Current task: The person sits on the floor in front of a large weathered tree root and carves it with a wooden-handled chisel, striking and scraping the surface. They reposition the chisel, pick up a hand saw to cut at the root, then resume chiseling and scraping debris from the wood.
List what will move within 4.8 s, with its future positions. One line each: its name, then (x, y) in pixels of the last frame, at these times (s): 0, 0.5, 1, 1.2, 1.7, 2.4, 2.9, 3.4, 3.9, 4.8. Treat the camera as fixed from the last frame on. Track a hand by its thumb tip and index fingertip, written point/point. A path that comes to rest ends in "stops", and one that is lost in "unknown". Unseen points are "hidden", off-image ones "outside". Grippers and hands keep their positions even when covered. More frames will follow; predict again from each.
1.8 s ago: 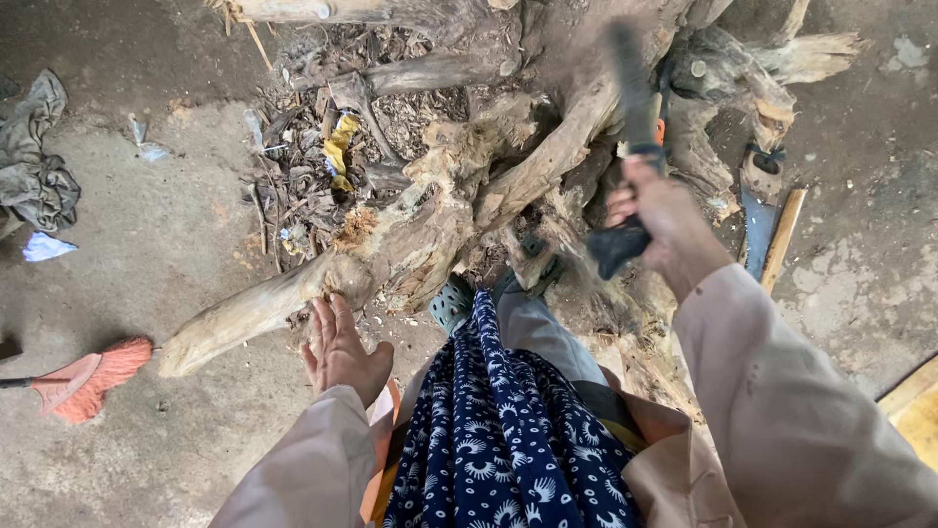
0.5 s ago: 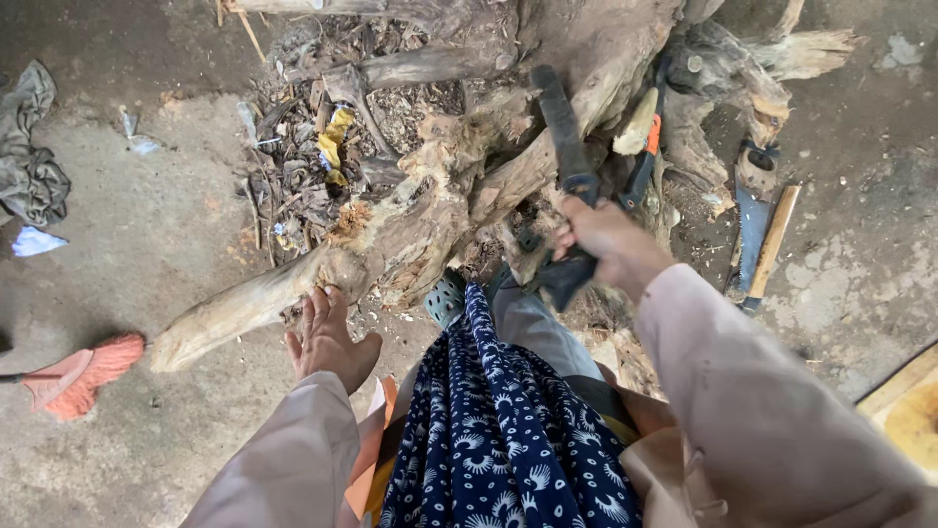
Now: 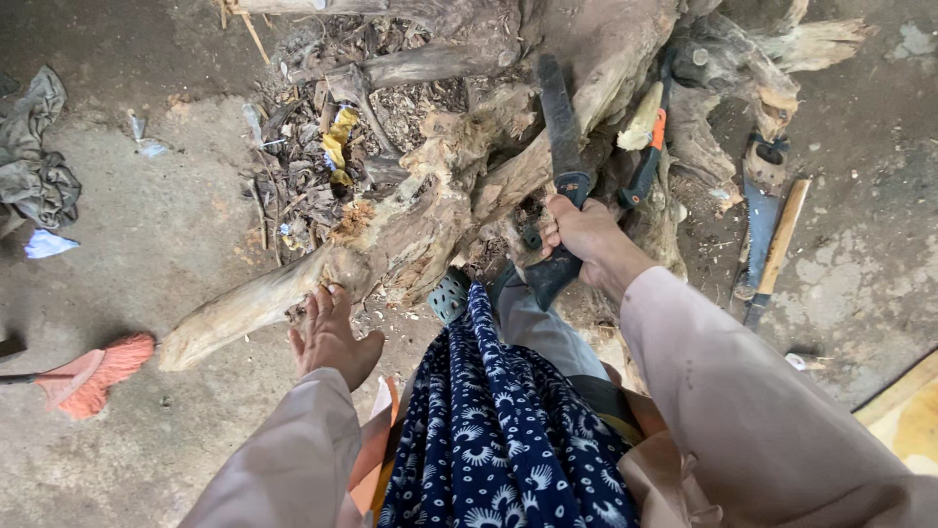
black-handled machete: (567, 164) (572, 168) (543, 177) (639, 123) (689, 100) (553, 187) (536, 178) (562, 176) (577, 183) (613, 158)
right hand: (574, 184)/(577, 186) (569, 191)/(565, 200) (552, 198)/(551, 206) (607, 169)/(607, 175) (644, 138)/(645, 151) (547, 221)/(551, 228) (539, 204)/(535, 219) (564, 201)/(565, 221) (578, 195)/(572, 227) (600, 196)/(594, 221)

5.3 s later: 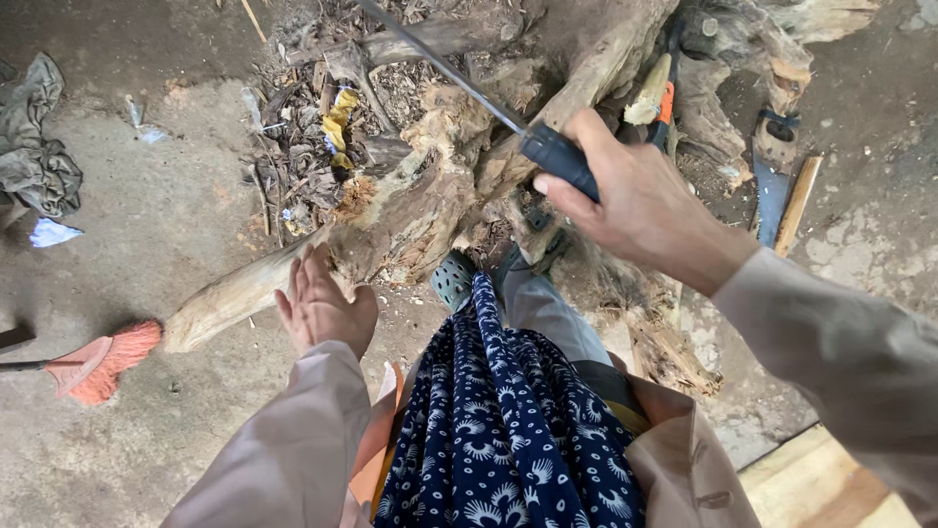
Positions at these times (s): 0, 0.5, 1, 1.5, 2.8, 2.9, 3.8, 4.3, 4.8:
black-handled machete: (506, 120) (508, 105) (507, 110) (552, 121) (633, 113) (685, 59) (678, 77) (679, 71) (652, 99)
left hand: (366, 291)/(316, 242) (396, 284)/(346, 233) (399, 285)/(349, 235) (399, 289)/(351, 238) (396, 298)/(347, 245) stops
right hand: (566, 195)/(588, 172) (559, 149)/(578, 147) (556, 146)/(572, 153) (576, 126)/(573, 163) (655, 140)/(645, 176) (673, 115)/(656, 145) (674, 126)/(661, 161) (667, 117)/(648, 160) (632, 145)/(624, 174)

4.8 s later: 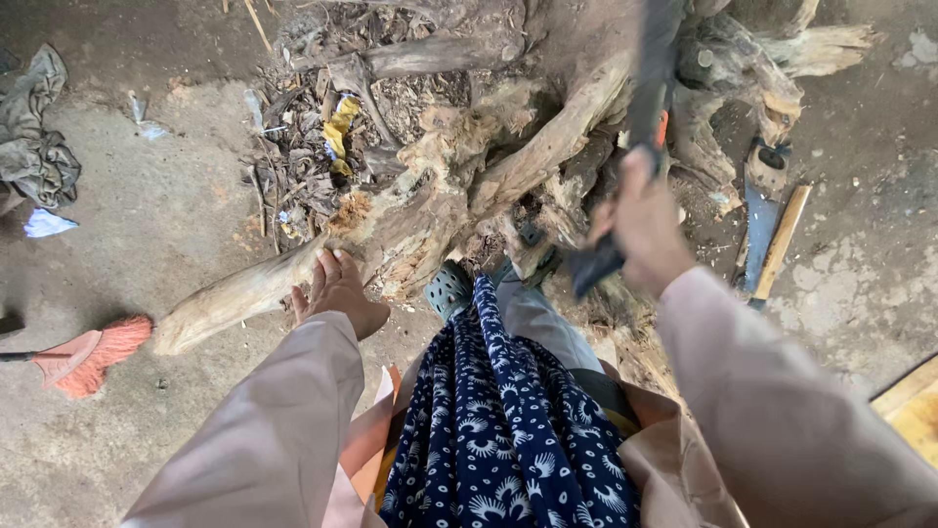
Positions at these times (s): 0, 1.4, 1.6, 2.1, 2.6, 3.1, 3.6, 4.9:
black-handled machete: (645, 129) (587, 172) (585, 186) (572, 227) (632, 181) (620, 224) (647, 212) (605, 252)
left hand: (382, 307)/(337, 251) (381, 310)/(335, 251) (380, 312)/(336, 252) (383, 311)/(339, 249) (382, 304)/(341, 241) (379, 303)/(341, 237) stops
right hand: (624, 172)/(616, 200) (590, 193)/(581, 222) (590, 214)/(594, 241) (579, 276)/(605, 276) (650, 221)/(630, 249) (633, 264)/(614, 297) (646, 260)/(622, 294) (623, 286)/(606, 323)

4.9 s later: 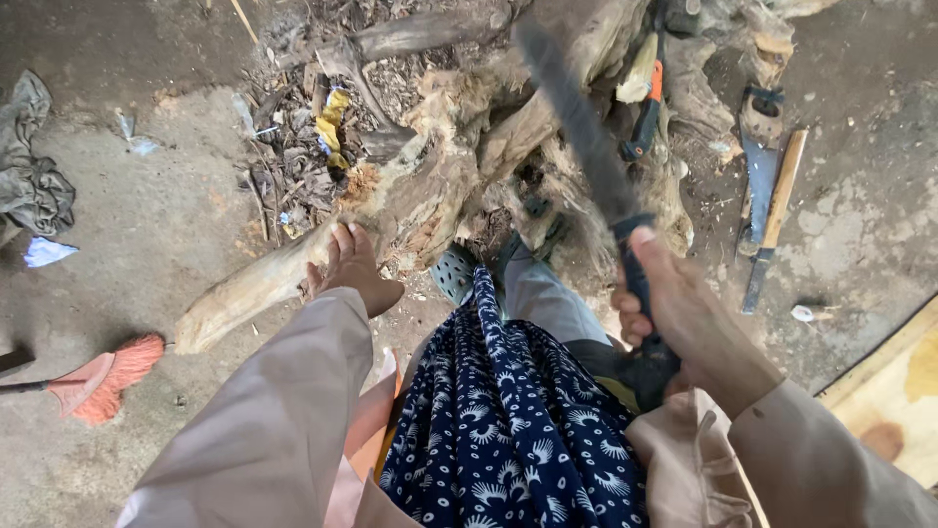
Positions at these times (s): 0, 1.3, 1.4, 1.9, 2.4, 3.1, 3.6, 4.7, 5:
black-handled machete: (617, 201) (597, 177) (600, 167) (596, 184) (588, 181) (584, 179) (581, 175) (592, 167) (589, 176)
left hand: (395, 289)/(352, 225) (397, 284)/(352, 222) (396, 284)/(351, 221) (400, 280)/(353, 213) (429, 262)/(387, 196) (434, 261)/(377, 196) (402, 255)/(351, 206) (410, 275)/(359, 213) (410, 275)/(360, 210)
right hand: (639, 233)/(625, 273) (618, 202)/(648, 205) (622, 201)/(647, 208) (618, 205)/(619, 234) (604, 208)/(608, 241) (599, 201)/(611, 244) (595, 200)/(606, 239) (612, 212)/(628, 234) (599, 201)/(611, 234)

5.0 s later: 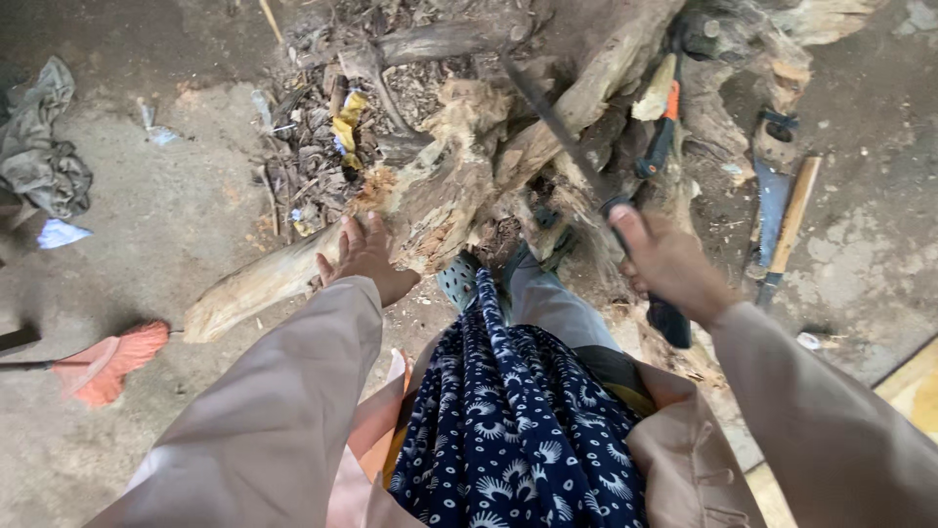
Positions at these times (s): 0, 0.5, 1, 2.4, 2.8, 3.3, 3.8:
black-handled machete: (602, 191) (588, 199) (586, 199) (610, 204) (593, 207) stops
left hand: (418, 279)/(373, 212) (415, 279)/(371, 212) (415, 283)/(368, 212) (412, 284)/(364, 214) (413, 285)/(366, 215) (438, 268)/(401, 190) (430, 266)/(387, 187)
right hand: (611, 216)/(621, 249) (617, 202)/(607, 238) (605, 220)/(602, 249) (621, 237)/(617, 261) (608, 224)/(606, 251) stops

